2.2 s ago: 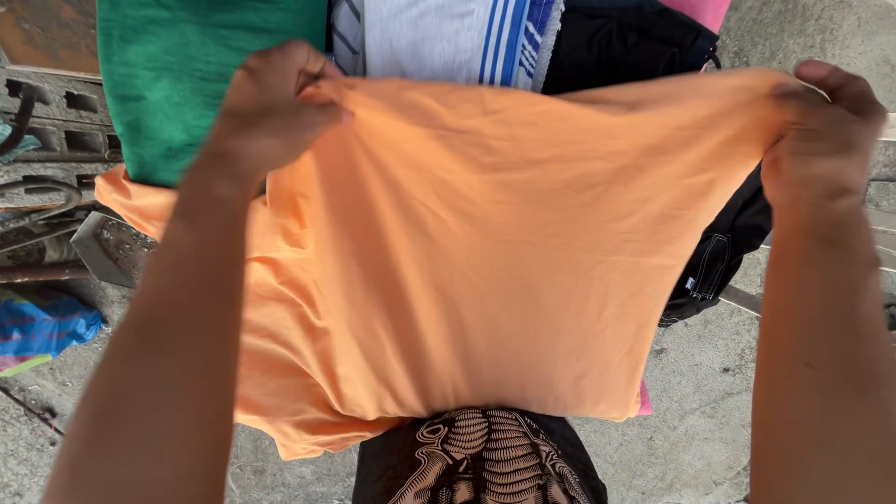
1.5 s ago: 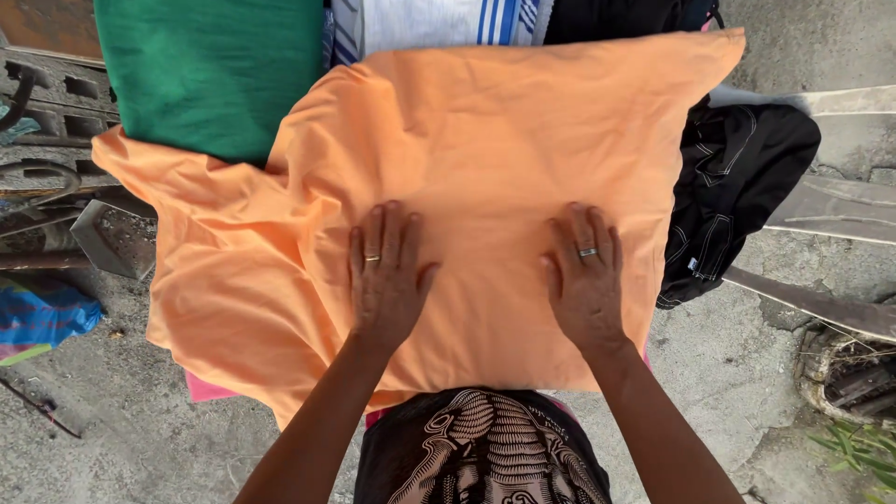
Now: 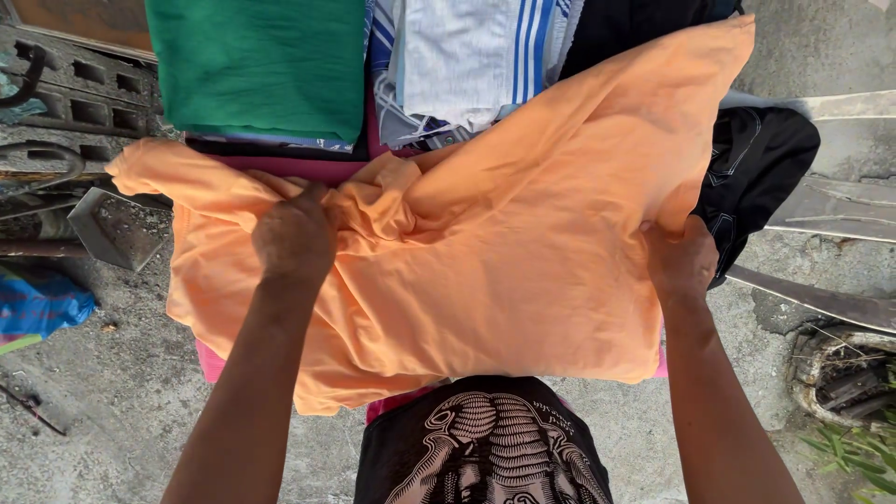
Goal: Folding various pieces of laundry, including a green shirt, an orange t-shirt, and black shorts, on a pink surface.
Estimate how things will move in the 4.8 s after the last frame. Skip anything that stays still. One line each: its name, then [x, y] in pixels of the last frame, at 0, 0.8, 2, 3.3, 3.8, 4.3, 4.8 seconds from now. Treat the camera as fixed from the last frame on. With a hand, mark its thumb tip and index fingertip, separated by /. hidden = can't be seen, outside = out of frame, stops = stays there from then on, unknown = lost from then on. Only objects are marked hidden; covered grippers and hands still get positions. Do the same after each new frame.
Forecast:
orange t-shirt: [455, 259] [446, 215] [437, 206] [442, 198] [435, 197] [440, 207] [445, 180]
left hand: [334, 210]/[318, 195] [240, 155]/[145, 108] [208, 231]/[203, 234] [261, 224]/[251, 221] [428, 116]/[413, 49] [391, 117]/[384, 96] [380, 18]/outside
right hand: [644, 225]/[674, 241] [652, 229]/[681, 247] [662, 245]/[658, 236] [661, 221]/[686, 220] [643, 215]/[654, 223] [658, 221]/[651, 212] [691, 137]/[710, 132]

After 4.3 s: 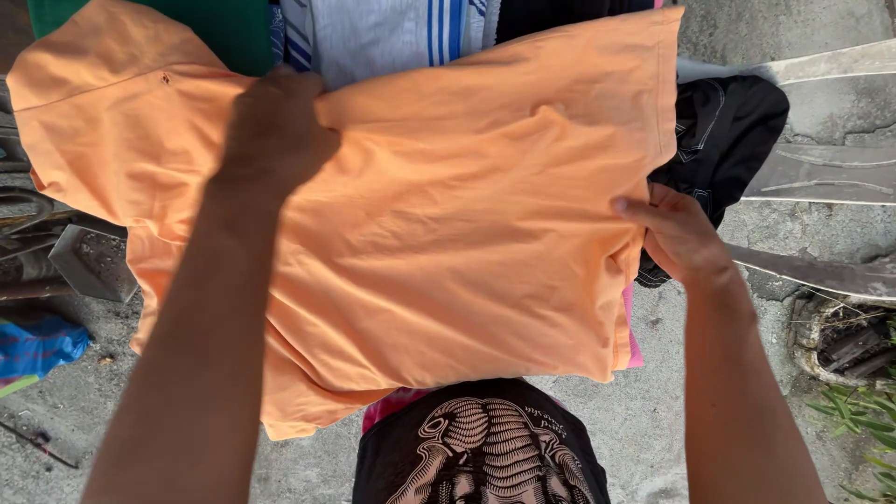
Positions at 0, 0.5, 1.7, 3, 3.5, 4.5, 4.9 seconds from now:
orange t-shirt: [392, 217] [391, 189] [380, 205] [378, 199] [379, 205] [383, 193] [366, 210]
left hand: [324, 130]/[314, 109] [295, 27]/outside [500, 324]/[508, 261] [405, 299]/[367, 262] [157, 343]/[185, 336] [133, 338]/[145, 325] [14, 339]/[42, 317]
right hand: [621, 207]/[615, 197] [643, 117]/[662, 109] [634, 280]/[655, 275] [609, 262]/[632, 263] [594, 254]/[618, 253] [625, 258]/[639, 243] [681, 235]/[681, 228]

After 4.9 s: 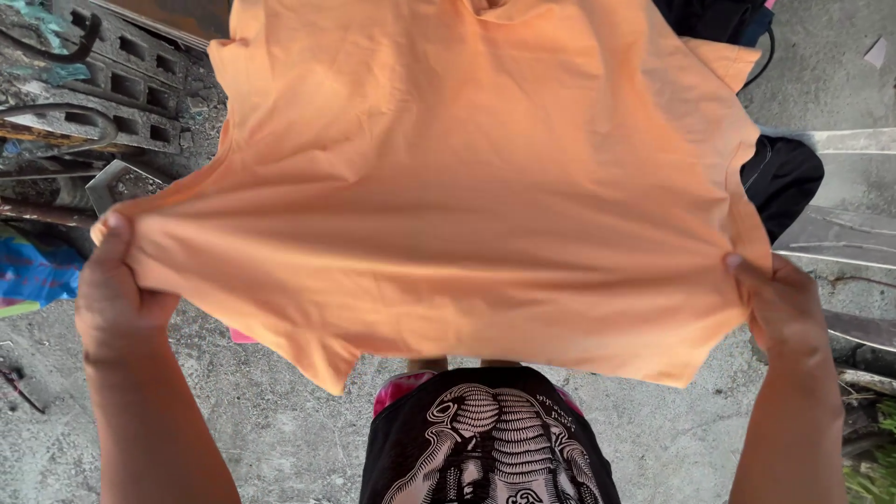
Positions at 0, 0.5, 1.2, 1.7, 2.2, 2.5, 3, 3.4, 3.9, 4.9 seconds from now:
orange t-shirt: [462, 175] [473, 171] [477, 166] [447, 154] [450, 161] [472, 153] [457, 163] [488, 168] [485, 161] [497, 174]
left hand: [117, 216]/[139, 206] [262, 261]/[257, 271] [303, 341]/[275, 312] [305, 334]/[295, 322] [237, 333]/[230, 324] [231, 373]/[222, 376] [222, 310]/[220, 294] [273, 284]/[277, 270] [294, 269]/[300, 278] [201, 312]/[198, 308]
right hand: [729, 263]/[727, 258] [690, 274]/[692, 265] [441, 303]/[441, 276] [353, 365]/[360, 290] [364, 298]/[350, 276] [344, 349]/[330, 348] [375, 292]/[370, 274] [307, 298]/[296, 277] [311, 282]/[315, 286] [348, 290]/[322, 264]

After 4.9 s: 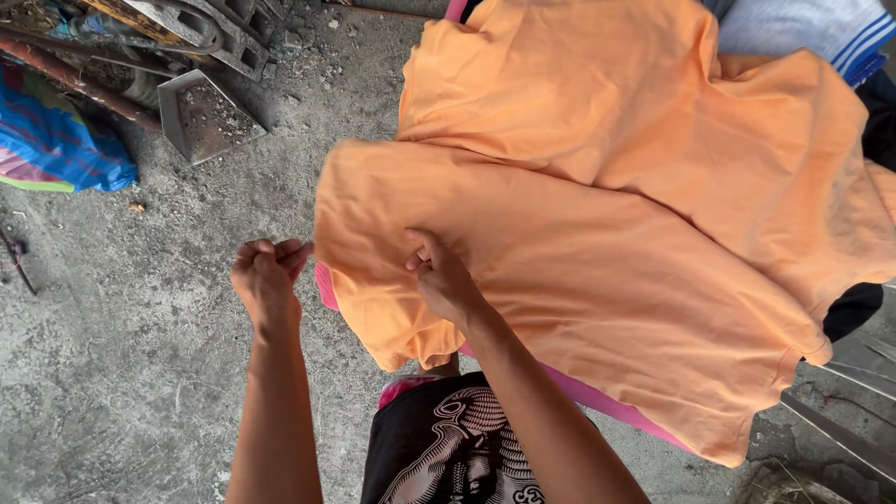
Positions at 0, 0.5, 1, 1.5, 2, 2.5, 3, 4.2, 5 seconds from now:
orange t-shirt: [609, 203] [589, 205] [598, 205] [578, 206] [572, 212] [575, 205] [566, 207] [581, 209] [570, 217]
left hand: [280, 248]/[279, 243] [418, 243]/[417, 233] [495, 353]/[509, 328] [436, 329]/[444, 301] [416, 329]/[421, 319] [424, 151]/[411, 112] [383, 92]/[378, 81] [479, 240]/[442, 186] [476, 357]/[492, 337]
right hand: [427, 270]/[408, 237] [562, 289]/[554, 275] [614, 417]/[629, 395] [691, 442]/[688, 423] [712, 462]/[703, 442] [765, 314]/[786, 299] [794, 273]/[812, 279] [702, 351]/[740, 331] [648, 437]/[656, 390]

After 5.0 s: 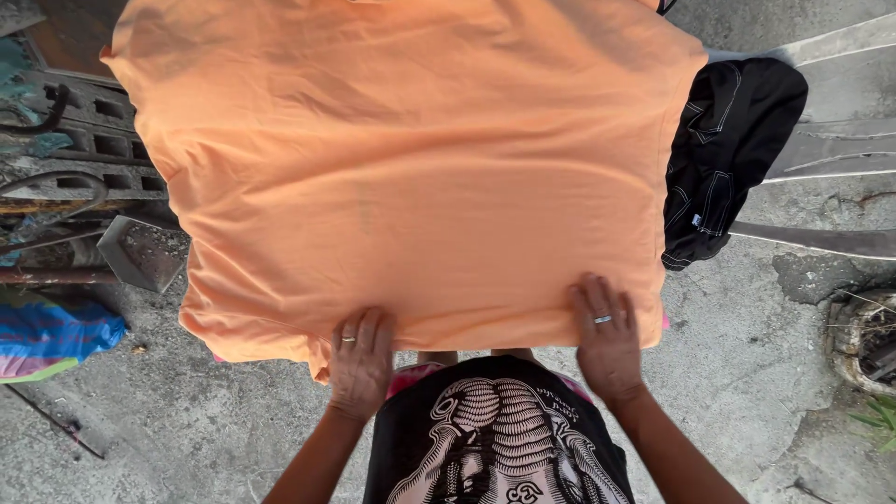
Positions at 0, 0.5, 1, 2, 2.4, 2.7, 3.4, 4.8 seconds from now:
orange t-shirt: [413, 168] [408, 164] [411, 128] [404, 134] [404, 131] [403, 163] [428, 217] [420, 224]
left hand: [386, 341]/[388, 317] [318, 350]/[298, 331] [274, 221]/[245, 187] [304, 263]/[304, 251] [203, 240]/[219, 211] [166, 303]/[180, 266] [234, 333]/[201, 344] [248, 311]/[246, 305]
right hand: [594, 335]/[576, 288] [677, 313]/[668, 296] [703, 184]/[700, 175] [636, 234]/[631, 232] [664, 217]/[656, 216] [717, 253]/[717, 237] [585, 249]/[592, 232] [295, 234]/[314, 226]

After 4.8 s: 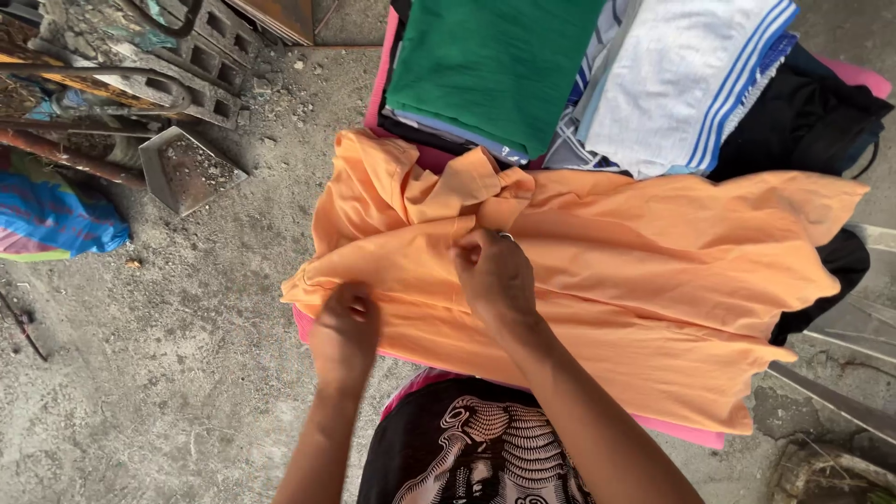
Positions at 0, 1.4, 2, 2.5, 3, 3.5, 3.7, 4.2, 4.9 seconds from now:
orange t-shirt: [560, 280] [570, 276] [569, 280] [554, 270] [562, 263] [558, 266] [553, 263] [571, 275] [553, 271]
left hand: [364, 298]/[363, 290] [314, 193]/[311, 187] [289, 237]/[290, 243] [290, 268]/[268, 284] [276, 238]/[262, 246] [375, 156]/[368, 151] [345, 158]/[346, 156] [297, 259]/[322, 248] [460, 298]/[460, 285]
right hand: [452, 249]/[467, 247] [476, 216]/[483, 192] [455, 317]/[459, 280] [495, 326]/[496, 299] [506, 303]/[511, 273] [484, 251]/[485, 234] [477, 251]/[489, 242] [497, 318]/[473, 290] [670, 342]/[684, 326]

